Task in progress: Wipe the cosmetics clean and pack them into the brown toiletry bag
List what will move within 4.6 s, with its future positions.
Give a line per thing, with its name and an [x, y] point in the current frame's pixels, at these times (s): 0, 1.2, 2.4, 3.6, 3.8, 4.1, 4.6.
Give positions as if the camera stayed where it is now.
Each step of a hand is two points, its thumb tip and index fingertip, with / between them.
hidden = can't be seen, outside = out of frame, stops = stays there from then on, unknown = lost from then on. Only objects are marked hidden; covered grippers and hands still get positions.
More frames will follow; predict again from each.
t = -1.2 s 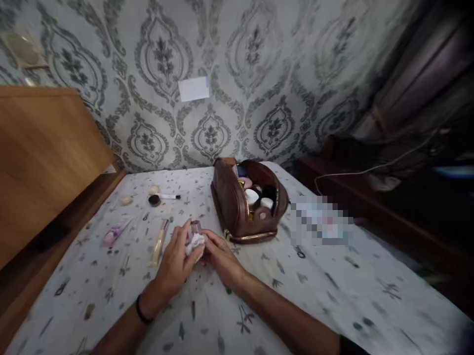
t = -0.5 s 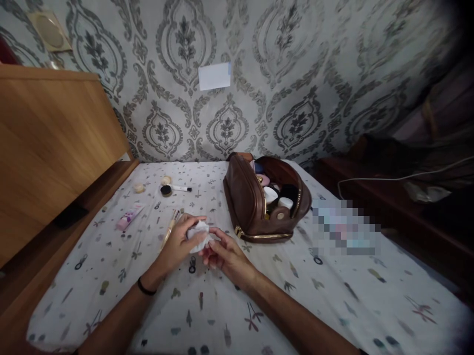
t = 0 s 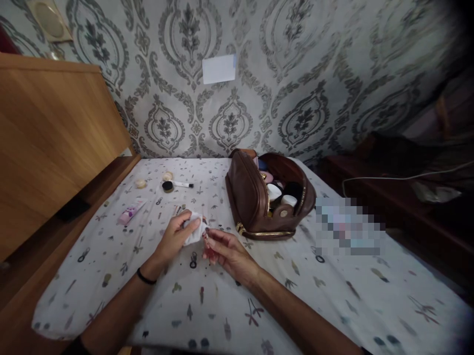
white wipe: [194, 229] [192, 231] [205, 252] [195, 235] [197, 240] [193, 237] hidden
clear pink lip gloss bottle: [208, 244] [206, 246] [211, 227] [206, 230] [206, 230] [214, 226] [329, 183]
left hand: [201, 219]/[204, 222] [200, 219]/[196, 230] [217, 247]/[220, 235] [199, 216]/[202, 221] [205, 221]/[203, 233] [201, 219]/[204, 222] [255, 216]/[268, 207]
right hand: [207, 240]/[203, 237] [208, 246]/[202, 233] [213, 232]/[213, 227] [211, 237]/[208, 230] [210, 240]/[206, 233] [217, 231]/[218, 228] [349, 186]/[336, 174]

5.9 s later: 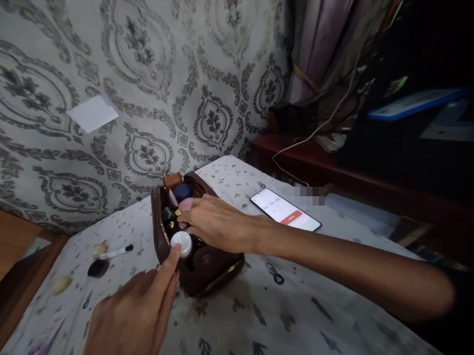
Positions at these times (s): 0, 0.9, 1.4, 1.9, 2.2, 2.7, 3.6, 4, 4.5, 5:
white wipe: hidden hidden hidden hidden hidden hidden hidden hidden [83, 325] [107, 307]
left hand: [168, 284]/[179, 244] [170, 280]/[177, 244] [171, 279]/[175, 244] [169, 276]/[180, 244] [168, 277]/[178, 247] [169, 276]/[180, 243] [173, 278]/[181, 239] [175, 282]/[178, 240] [86, 322]/[99, 314] [102, 327]/[106, 303]
right hand: [188, 228]/[187, 234] [188, 223]/[171, 226] [182, 222]/[177, 222] [173, 228]/[169, 220] [175, 226]/[172, 220] [177, 227]/[182, 232] [171, 221]/[169, 227] [164, 220]/[167, 226] [124, 352]/outside outside

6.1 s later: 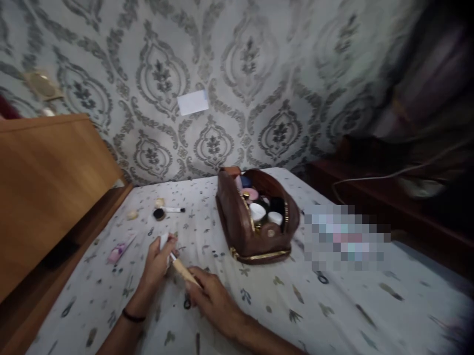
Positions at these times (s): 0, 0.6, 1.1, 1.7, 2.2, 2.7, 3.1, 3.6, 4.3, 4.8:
white wipe: [164, 243] [165, 243] [119, 248] [151, 249] [191, 267] [186, 269] [202, 284] [199, 285] [195, 285] [176, 281]
pink and white cream tube: [120, 249] [120, 249] [140, 243] [166, 234] [196, 301] [202, 270] [203, 257] [202, 281] [201, 259] [197, 265]
beige tube with silver cap: [184, 271] [176, 272] [173, 275] [159, 279] stops
left hand: [175, 238]/[173, 241] [164, 245]/[166, 241] [122, 247]/[120, 247] [158, 249]/[157, 237] [195, 262]/[193, 241] [205, 271]/[207, 257] [200, 290]/[200, 256] [197, 258]/[200, 234] [208, 278]/[206, 259] [188, 272]/[190, 284]
right hand: [184, 285]/[179, 288] [194, 283]/[184, 282] [193, 285]/[186, 292] [190, 264]/[186, 256] [198, 264]/[198, 285] [206, 254]/[206, 267] [201, 259]/[195, 257] [198, 262]/[185, 262] [199, 263]/[197, 252] [202, 258]/[202, 257]

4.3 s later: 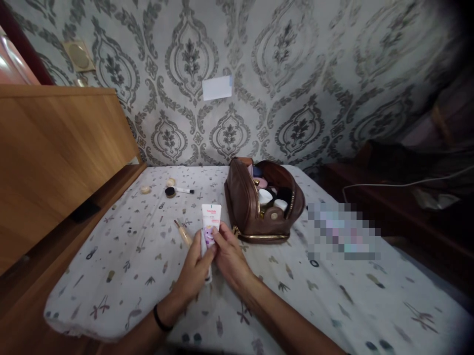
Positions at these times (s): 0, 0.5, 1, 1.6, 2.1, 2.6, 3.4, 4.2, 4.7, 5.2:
white wipe: [204, 247] [190, 238] [204, 251] [223, 268] [238, 237] [268, 199] [261, 203] stops
pink and white cream tube: [210, 229] [209, 231] [210, 234] [220, 224] [270, 219] [327, 191] [295, 185] [274, 196] stops
left hand: [216, 242]/[215, 229] [202, 232]/[201, 243] unknown
right hand: [211, 227]/[209, 222] [215, 223]/[213, 225] [218, 235]/[216, 245] [218, 238]/[208, 236] [294, 234]/[276, 249] [352, 191]/[341, 217] [309, 181]/[321, 205] [277, 190]/[292, 203] [281, 193]/[272, 196] [284, 194]/[271, 189]

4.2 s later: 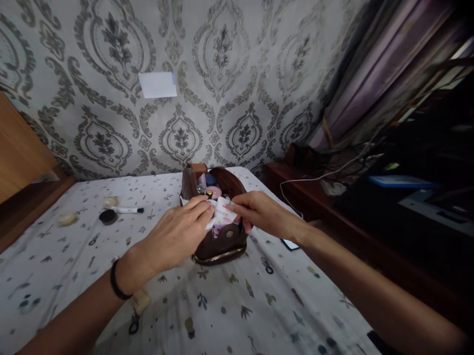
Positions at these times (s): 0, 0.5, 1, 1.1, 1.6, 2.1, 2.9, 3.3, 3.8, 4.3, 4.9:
white wipe: [212, 220] [214, 217] [213, 220] [211, 221] [192, 237] [176, 245] [160, 254] [155, 256] [161, 264] [156, 270] [153, 269]
pink and white cream tube: [224, 214] [222, 216] [223, 214] [222, 214] [222, 216] [225, 213] [245, 189] [246, 192] [241, 182] [221, 170] [220, 179]
left hand: [203, 222]/[214, 213] [204, 224]/[216, 210] [204, 225]/[220, 208] [205, 226]/[220, 208] [191, 242]/[205, 220] [175, 249]/[188, 232] [162, 257]/[174, 244] [160, 258]/[171, 248] [158, 267]/[170, 260] [154, 279]/[164, 265] [156, 282]/[168, 271]
right hand: [227, 205]/[242, 219] [231, 207]/[223, 210] [234, 208]/[222, 202] [236, 209]/[223, 201] [234, 206]/[223, 205] [229, 201]/[229, 203] [263, 172]/[251, 174] [263, 176]/[254, 178] [248, 171]/[243, 172] [230, 165]/[225, 164] [219, 178]/[226, 182]

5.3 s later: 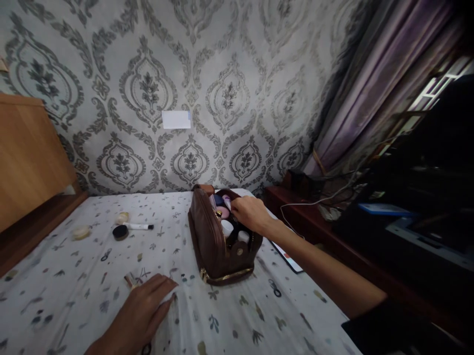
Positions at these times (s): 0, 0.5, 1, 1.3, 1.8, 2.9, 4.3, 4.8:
white wipe: [166, 284] [163, 283] [110, 240] [123, 227] [167, 274] [158, 295] [163, 288] [146, 303]
small round black jar: [120, 232] [120, 232] [120, 232] [138, 245] [173, 272] [171, 296] hidden [162, 306]
left hand: [170, 296]/[182, 286] [164, 284]/[173, 282] [114, 232]/[119, 228] [127, 229]/[126, 224] [172, 267]/[169, 262] [168, 277]/[158, 290] [164, 280]/[168, 285] [145, 266]/[154, 281]
right hand: [232, 206]/[233, 211] [232, 212]/[236, 218] [189, 278]/[187, 289] [160, 304]/[157, 313] [166, 302]/[164, 282] [151, 321]/[163, 292] [165, 293]/[164, 284] [163, 305]/[164, 281]

